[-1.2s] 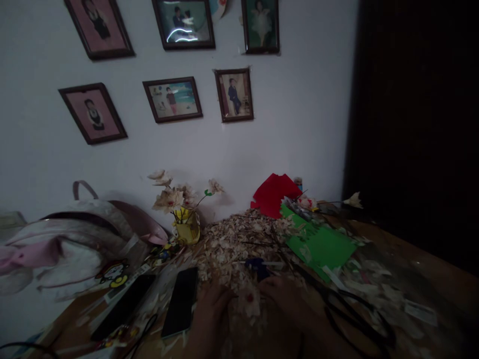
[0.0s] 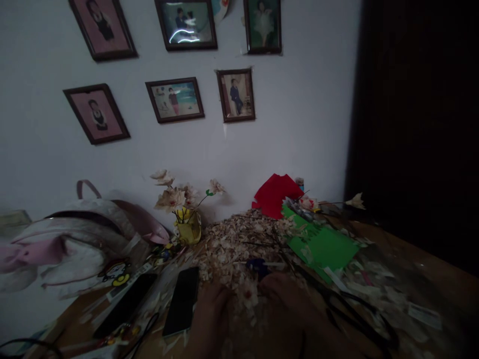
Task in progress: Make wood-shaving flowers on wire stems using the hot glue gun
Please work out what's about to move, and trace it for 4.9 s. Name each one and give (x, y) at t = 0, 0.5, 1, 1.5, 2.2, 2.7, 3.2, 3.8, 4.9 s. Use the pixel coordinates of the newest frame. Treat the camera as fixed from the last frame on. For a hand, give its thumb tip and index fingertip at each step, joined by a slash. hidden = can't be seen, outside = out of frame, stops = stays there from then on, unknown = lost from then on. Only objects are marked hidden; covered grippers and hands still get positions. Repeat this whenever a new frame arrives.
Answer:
wood-shaving flower on a thin dark stem: (248, 293) (243, 285) (245, 286) (247, 288) (240, 286) stops
left hand: (224, 300)/(235, 298) (216, 294)/(228, 286) (215, 297)/(229, 285) (219, 300)/(232, 288) (215, 291)/(225, 283) (221, 289)/(227, 283) (222, 289)/(225, 285) (224, 284)/(225, 286) (233, 287)/(230, 302)
right hand: (264, 280)/(264, 296) (265, 279)/(263, 288) (262, 283)/(260, 279) (259, 285)/(256, 290) (259, 287)/(257, 295) (257, 289)/(253, 296) stops

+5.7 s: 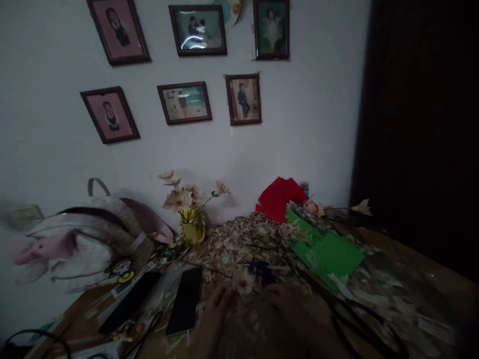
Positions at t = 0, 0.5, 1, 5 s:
wood-shaving flower on a thin dark stem: (242, 281) (245, 296) (248, 301) hidden
right hand: (261, 292)/(258, 299) (262, 288)/(261, 293) (260, 295)/(258, 299) (258, 298)/(255, 280)

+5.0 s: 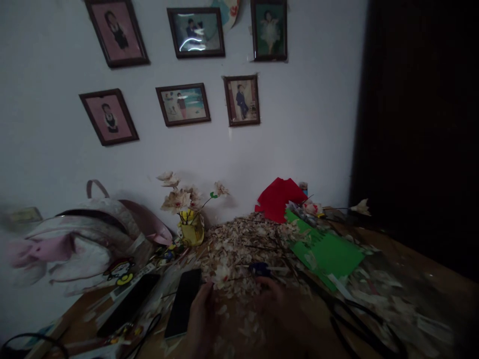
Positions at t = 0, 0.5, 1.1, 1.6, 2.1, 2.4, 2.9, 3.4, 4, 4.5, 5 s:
wood-shaving flower on a thin dark stem: hidden (229, 279) (227, 281) (236, 286) (237, 286) (240, 283) (244, 307) (246, 320) (245, 316) stops
right hand: (257, 300)/(254, 282) (254, 306)/(253, 323) (259, 287)/(258, 300) (262, 284)/(262, 293) (260, 289)/(258, 296) (259, 292)/(258, 294) (260, 295)/(258, 296) (254, 313)/(250, 318) (252, 321)/(245, 325) (250, 327)/(242, 329) (251, 328)/(244, 330)

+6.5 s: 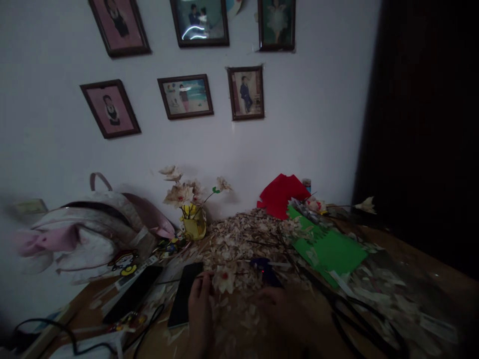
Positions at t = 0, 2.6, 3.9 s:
wood-shaving flower on a thin dark stem: (225, 277) (242, 291) (245, 287)
left hand: (210, 272)/(214, 276) (228, 280)/(230, 291) (199, 266)/(203, 266)
right hand: (258, 301)/(254, 304) (256, 297)/(253, 305) (262, 298)/(263, 307)

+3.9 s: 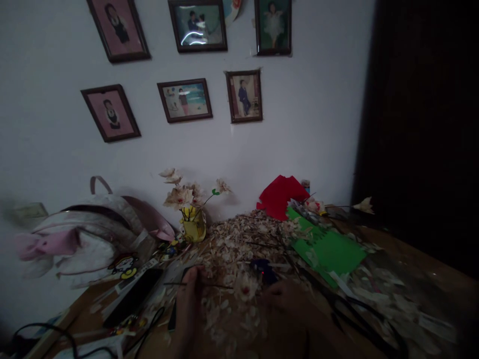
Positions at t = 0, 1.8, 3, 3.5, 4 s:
wood-shaving flower on a thin dark stem: (245, 288) (275, 245) (238, 231) (247, 239) (241, 245)
left hand: (199, 268)/(203, 268) (245, 297)/(250, 297) (233, 283)/(238, 284) (252, 307)/(252, 295) unknown
right hand: (262, 300)/(263, 309) (287, 256)/(291, 254) unknown

